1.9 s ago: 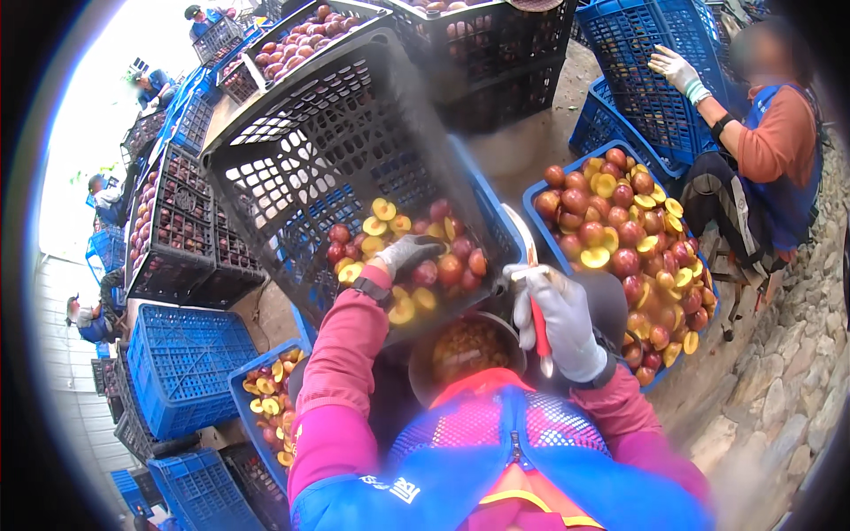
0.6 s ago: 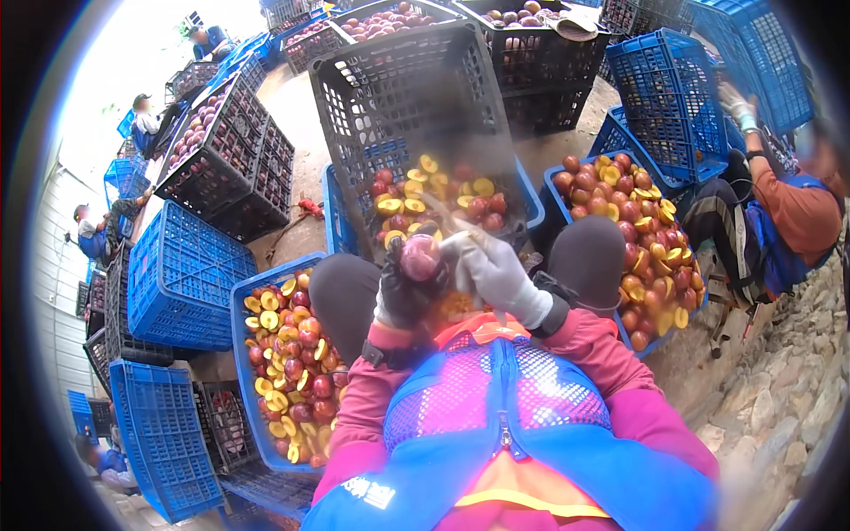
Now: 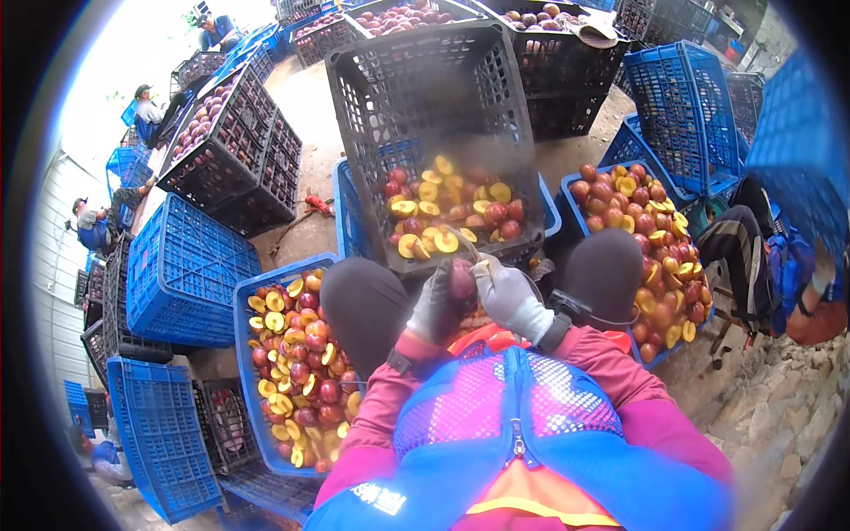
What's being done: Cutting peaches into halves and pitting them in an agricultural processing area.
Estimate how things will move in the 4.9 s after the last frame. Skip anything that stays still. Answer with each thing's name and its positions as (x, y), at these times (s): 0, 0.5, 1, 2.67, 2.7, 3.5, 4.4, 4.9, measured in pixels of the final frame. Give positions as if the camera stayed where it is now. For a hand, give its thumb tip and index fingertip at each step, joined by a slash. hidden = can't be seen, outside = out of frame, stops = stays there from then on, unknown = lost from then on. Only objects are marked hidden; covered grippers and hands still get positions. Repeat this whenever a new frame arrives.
red-handled curved knife: (478, 259) (483, 270) (471, 277) (504, 246) (496, 242) (468, 266) (477, 270) (487, 222)
red peach: (460, 279) (461, 277) (426, 249) (451, 257) (461, 258) (466, 275) (470, 282) (440, 279)
left hand: (442, 261)/(468, 268) (486, 285)/(467, 261) (392, 251)/(422, 234) (439, 250)/(441, 249) (452, 255)/(449, 251) (482, 303)/(485, 282) (469, 285)/(474, 278) (459, 283)/(457, 264)
right hand: (477, 268)/(481, 255) (482, 279)/(482, 266) (468, 289)/(467, 273) (481, 261)/(482, 243) (474, 260)/(474, 243) (457, 288)/(482, 271) (454, 283)/(468, 272) (466, 211)/(464, 232)

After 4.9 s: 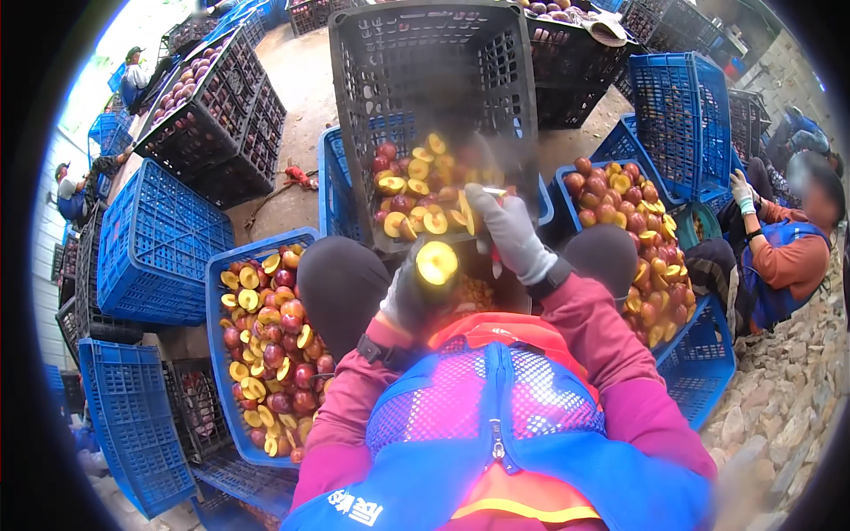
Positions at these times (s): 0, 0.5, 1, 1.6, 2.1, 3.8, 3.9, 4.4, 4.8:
red-handled curved knife: (491, 206) (580, 197) (587, 212) (588, 214) (590, 213) (592, 232) (589, 230) (602, 252) (582, 244)
left hand: (456, 269)/(455, 248) (268, 244)/(248, 237) (486, 154)/(476, 140) (466, 157)/(461, 154) (471, 158)/(463, 161) (482, 171)/(471, 169) (481, 172)/(465, 165) (445, 168)/(443, 174) (441, 153)/(443, 151)
right hand: (470, 192)/(465, 214) (579, 167)/(552, 183) (587, 218)/(569, 213) (590, 222)/(573, 214) (592, 222)/(576, 213) (593, 229)/(579, 226) (592, 229)/(576, 228) (603, 246)/(587, 244) (588, 235)/(569, 236)

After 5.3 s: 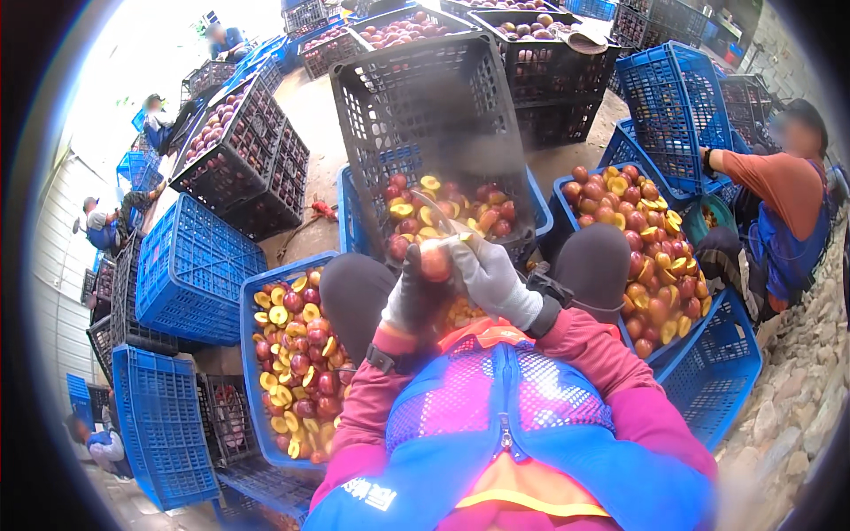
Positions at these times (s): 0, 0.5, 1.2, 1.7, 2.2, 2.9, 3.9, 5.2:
red-handled curved knife: (454, 232) (440, 239) (483, 255) (432, 264) (445, 263) (438, 271) (486, 218) (475, 210)
red peach: (436, 260) (425, 260) (395, 246) (388, 246) (416, 246) (409, 249) (455, 249) (423, 242)
left hand: (405, 244)/(439, 239) (395, 253)/(434, 246) (416, 242)/(397, 230) (408, 246)/(405, 229) (431, 258)/(410, 233) (407, 242)/(411, 239) (436, 240)/(454, 244) (414, 256)/(424, 242)
right hand: (455, 239)/(444, 222) (440, 251)/(436, 229) (472, 262)/(478, 241) (436, 283)/(431, 257) (442, 275)/(447, 262) (439, 286)/(445, 270) (466, 231)/(464, 224) (458, 218)/(449, 231)

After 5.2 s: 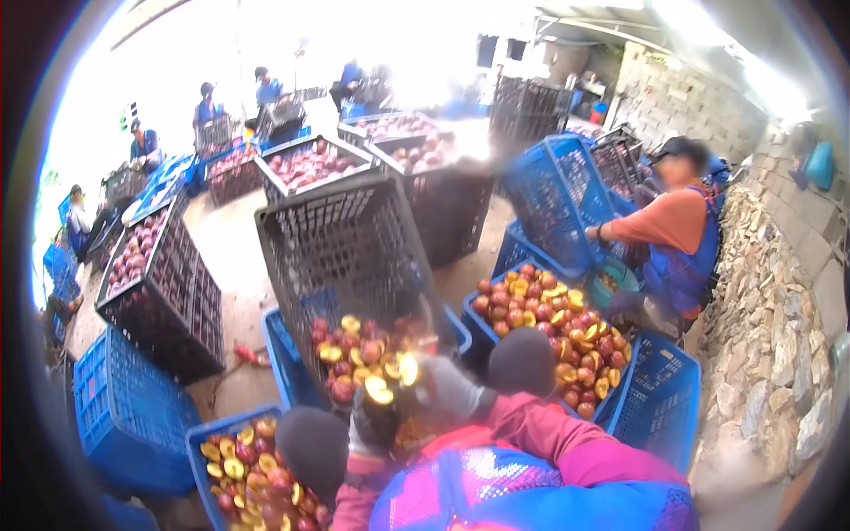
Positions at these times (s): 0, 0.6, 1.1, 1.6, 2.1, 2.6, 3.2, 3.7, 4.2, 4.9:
red-handled curved knife: (428, 348) (461, 361) (432, 369) (444, 365) (459, 365) (471, 353) (436, 374) (414, 387) (421, 381) (441, 373)
red peach: (388, 382) (404, 393) (396, 392) (304, 418) (328, 347) hidden hidden hidden hidden hidden
red peach: hidden hidden hidden hidden hidden (377, 364) (407, 394) (403, 401) (409, 397) (398, 386)
left hand: (384, 396)/(388, 382) (386, 389)/(409, 379) (393, 396)/(392, 380) (309, 411)/(303, 403) (338, 344)/(318, 334) (390, 367)/(374, 353) (422, 408)/(401, 380) (419, 414)/(402, 389) (426, 412)/(409, 384) (416, 390)/(393, 366)
right hand: (415, 357)/(407, 369) (448, 395)/(436, 378) (423, 384)/(406, 381) (435, 375)/(420, 373) (450, 371)/(440, 376) (476, 359)/(466, 372) (449, 380)/(431, 375) (422, 399)/(416, 381) (425, 389)/(421, 389) (448, 382)/(446, 364)

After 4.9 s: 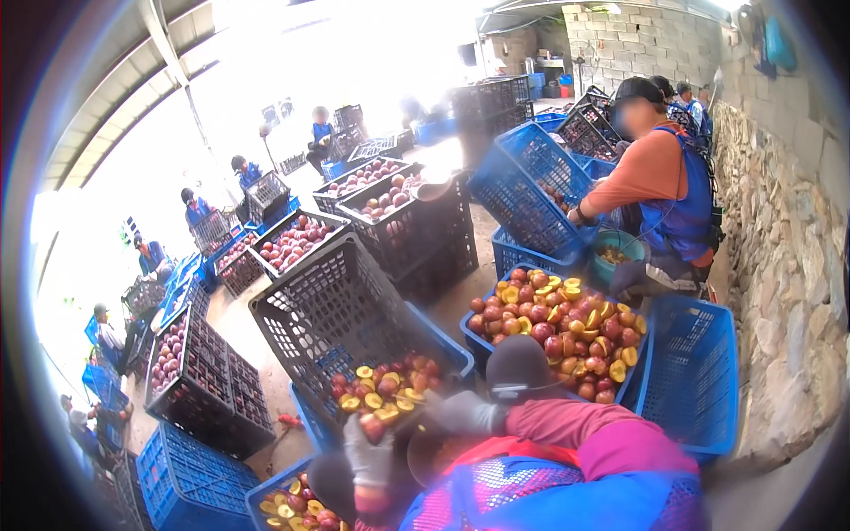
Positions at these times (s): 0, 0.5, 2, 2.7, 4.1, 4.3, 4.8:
red-handled curved knife: (397, 409) (399, 401) hidden hidden (412, 427) (409, 405) (423, 417)
red peach: (372, 427) (362, 408) (320, 380) (335, 387) (411, 432) (384, 434) (370, 433)
left hand: (389, 428)/(363, 411) (365, 416)/(358, 390) (312, 378)/(318, 374) (329, 387)/(338, 383) (431, 450)/(418, 427) (409, 439)/(387, 419) (359, 434)/(372, 422)
right hand: (425, 413)/(420, 397) (409, 417)/(409, 416) (341, 401)/(350, 396) (362, 415)/(372, 409) (403, 442)/(413, 433) (395, 396)/(395, 415) (411, 397)/(406, 417)

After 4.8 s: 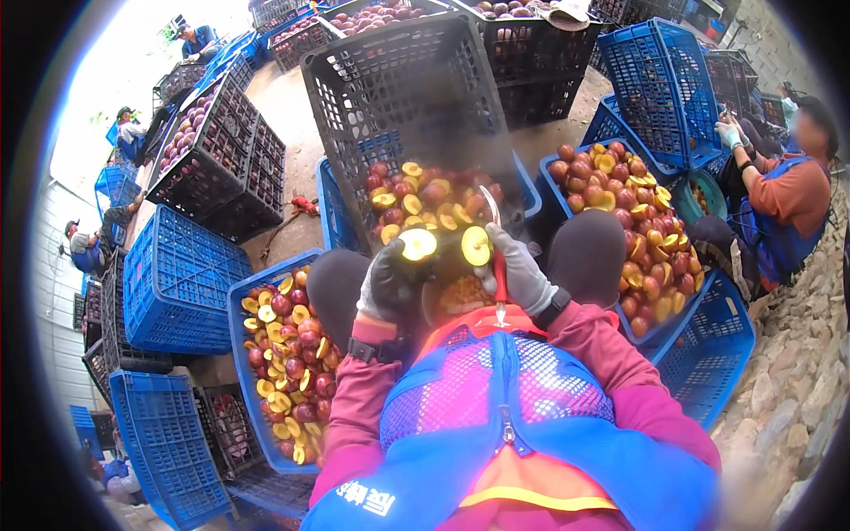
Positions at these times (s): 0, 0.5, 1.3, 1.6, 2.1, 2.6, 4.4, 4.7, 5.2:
red-handled curved knife: (498, 252) (509, 252) (573, 219) (563, 207) (476, 202) (455, 234) (468, 235) stops
red peach: (418, 246) (336, 265) hidden hidden hidden hidden hidden hidden hidden
red peach: hidden hidden hidden (458, 165) (443, 235) (435, 255) (447, 253) (454, 255) (455, 252)
left hand: (403, 242)/(423, 231) (323, 258)/(338, 248) (445, 186)/(437, 175) (458, 167)/(456, 156) (447, 248)/(446, 215) (451, 269)/(446, 237) (465, 263)/(458, 237) (472, 270)/(464, 239) (475, 265)/(464, 235)
right hand: (495, 220)/(476, 243) (501, 217)/(486, 238) (562, 219)/(550, 221) (558, 203)/(544, 198) (479, 211)/(462, 203) (458, 246)/(453, 254) (472, 245)/(463, 263) (477, 244)/(469, 253) (474, 245)/(479, 236)

